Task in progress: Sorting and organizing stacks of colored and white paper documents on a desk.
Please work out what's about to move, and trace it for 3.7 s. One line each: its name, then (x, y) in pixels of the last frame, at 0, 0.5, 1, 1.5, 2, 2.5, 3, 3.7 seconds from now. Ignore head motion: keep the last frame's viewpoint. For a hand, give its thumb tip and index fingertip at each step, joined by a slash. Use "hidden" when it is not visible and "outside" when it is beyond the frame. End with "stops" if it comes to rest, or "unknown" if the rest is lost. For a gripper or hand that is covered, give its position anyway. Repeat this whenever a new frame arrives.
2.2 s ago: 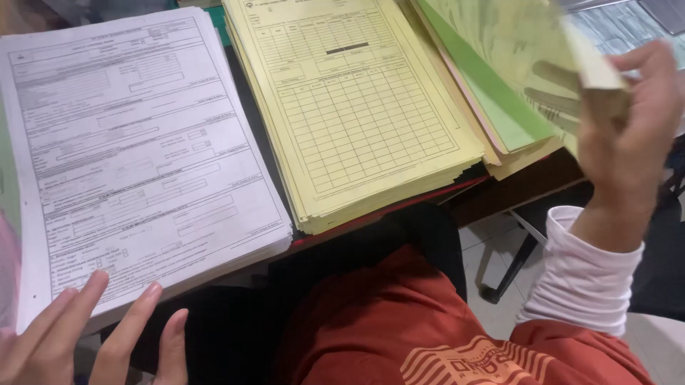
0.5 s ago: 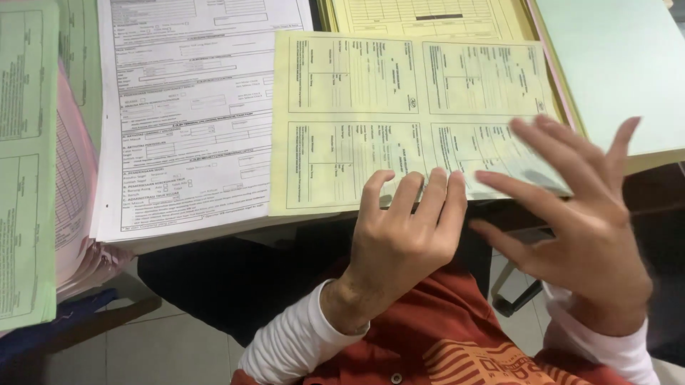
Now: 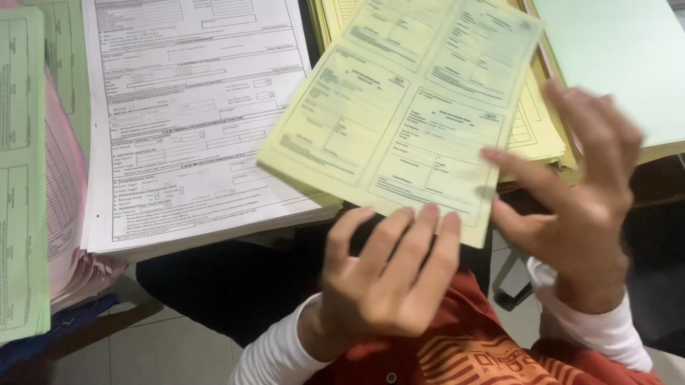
yellow four-panel form: (415, 91) (429, 51) (426, 43) (417, 42) stops
green four-panel form: (621, 48) (621, 48) (621, 48) (621, 48) (635, 39) (634, 38) (663, 40) outside
left hand: (448, 222)/(450, 220) (429, 172)/(433, 180) (424, 167)/(433, 171) (423, 169)/(437, 172) (428, 173)/(434, 171) (432, 175)/(437, 172) (438, 177)/(441, 170) (439, 182)/(447, 172)
right hand: (493, 158)/(505, 140) (569, 151)/(547, 90) (536, 169)/(550, 112) (588, 119)/(603, 96) (642, 122)/(650, 72) outside/(665, 101) outside/(655, 119) (667, 129)/(669, 117)

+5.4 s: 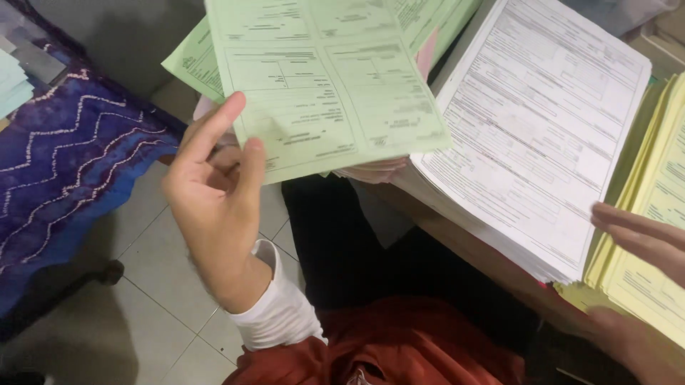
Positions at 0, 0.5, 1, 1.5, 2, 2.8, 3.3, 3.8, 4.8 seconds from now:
green four-panel form: (319, 48) (335, 43) (332, 42) (348, 37) (337, 29) (336, 33) (317, 32) stops
left hand: (262, 139)/(242, 99) (329, 163)/(299, 110) (293, 135)/(285, 143) (154, 91)/(107, 30) (163, 78)/(149, 37) (168, 76)/(152, 38) (203, 140)/(162, 130) (502, 323)/(521, 316) (647, 379)/(684, 383)
right hand: (568, 299)/(586, 215) (443, 93)/(423, 106) outside outside (442, 34)/outside (443, 24)/outside (555, 114)/(534, 40) unknown

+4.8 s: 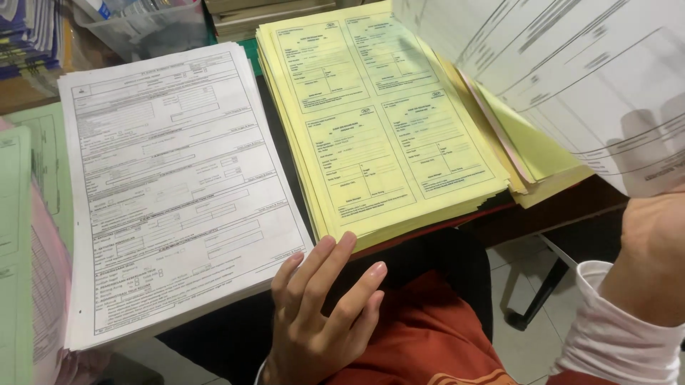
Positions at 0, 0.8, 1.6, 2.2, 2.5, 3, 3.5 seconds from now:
white warehouse material request form: (573, 70) (348, 234) outside (114, 278) (112, 224) (101, 192) (121, 194)
left hand: (376, 285)/(382, 271) (326, 312)/(279, 251) (337, 382)/(256, 315) outside outside/(48, 363) (129, 328)/(73, 325) (136, 327)/(81, 365)
right hand: outside (505, 165)/(481, 128) (308, 261)/(265, 262) (250, 294)/(248, 295) (317, 216)/(267, 214) (291, 225)/(257, 211) (279, 304)/(248, 224)

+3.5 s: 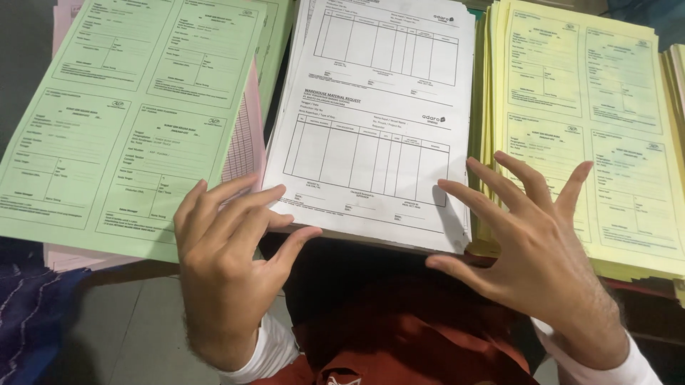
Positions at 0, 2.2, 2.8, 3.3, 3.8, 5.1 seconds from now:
left hand: (320, 225)/(281, 233) (424, 232)/(401, 201) (419, 235)/(397, 204) (428, 244)/(401, 218) (426, 237)/(408, 221) (373, 230)/(340, 206)

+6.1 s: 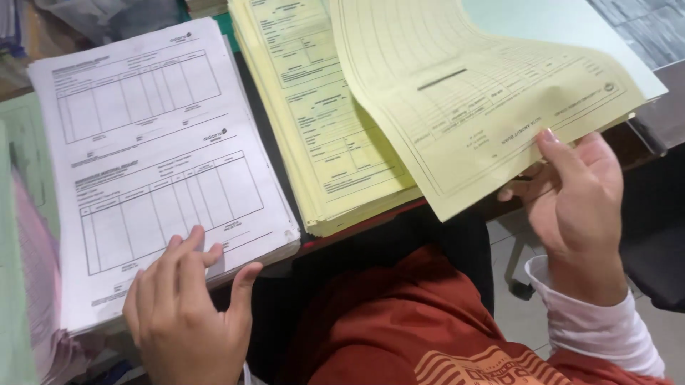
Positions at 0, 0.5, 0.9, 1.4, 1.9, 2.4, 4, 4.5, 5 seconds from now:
yellow grid form with black bar: (460, 80) (431, 190) (410, 162) (327, 129) (342, 88) (357, 86) (239, 187) stops
green docket form: (551, 24) (551, 24) (551, 24) (551, 24) (551, 24) (551, 24) hidden outside outside
left hand: (256, 263)/(218, 260) (321, 280)/(278, 243) (342, 263)/(347, 269) (400, 231)/(380, 204) (342, 216)/(321, 208) (335, 214)/(322, 205) (252, 335)/(147, 260) outside outside
right hand: (544, 135)/(552, 142) (547, 110)/(522, 92) (509, 47)/(512, 17) (447, 167)/(440, 172) (473, 155)/(454, 127) (449, 186)/(459, 127) unknown

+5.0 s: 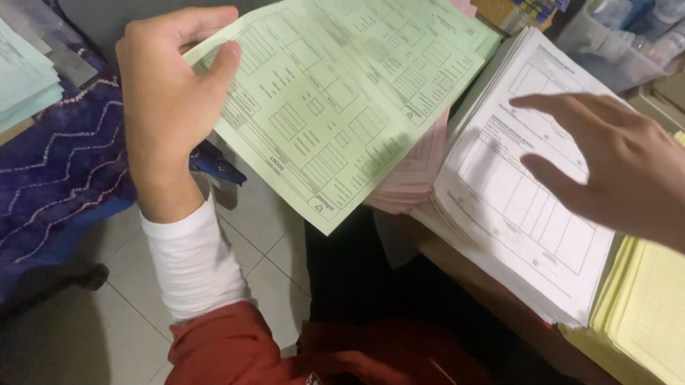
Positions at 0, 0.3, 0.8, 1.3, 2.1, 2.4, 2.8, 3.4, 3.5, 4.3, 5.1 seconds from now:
green docket form: (348, 86) (351, 64) (345, 93) (345, 79) (350, 56) (352, 63) (340, 66) (329, 61) (323, 55) (350, 96) (310, 67)
left hand: (235, 42)/(236, 12) (224, 10)/outside (179, 136)/(162, 49) (214, 104)/(192, 63) (207, 86)/(194, 53) (303, 166)/(288, 119) (314, 192)/(322, 162) (308, 180)/(311, 158) (288, 161)/(289, 148) (362, 153)/(341, 143) (151, 98)/(121, 58)
right hand: (528, 156)/(522, 100) (496, 70)/(468, 8) (465, 70)/outside (465, 64)/(454, 1) (537, 99)/(526, 45) (568, 206)/(563, 151) (453, 160)/(439, 124) (425, 124)/(387, 92) (428, 123)/(390, 90) (427, 172)/(410, 165) (294, 168)/(289, 148)

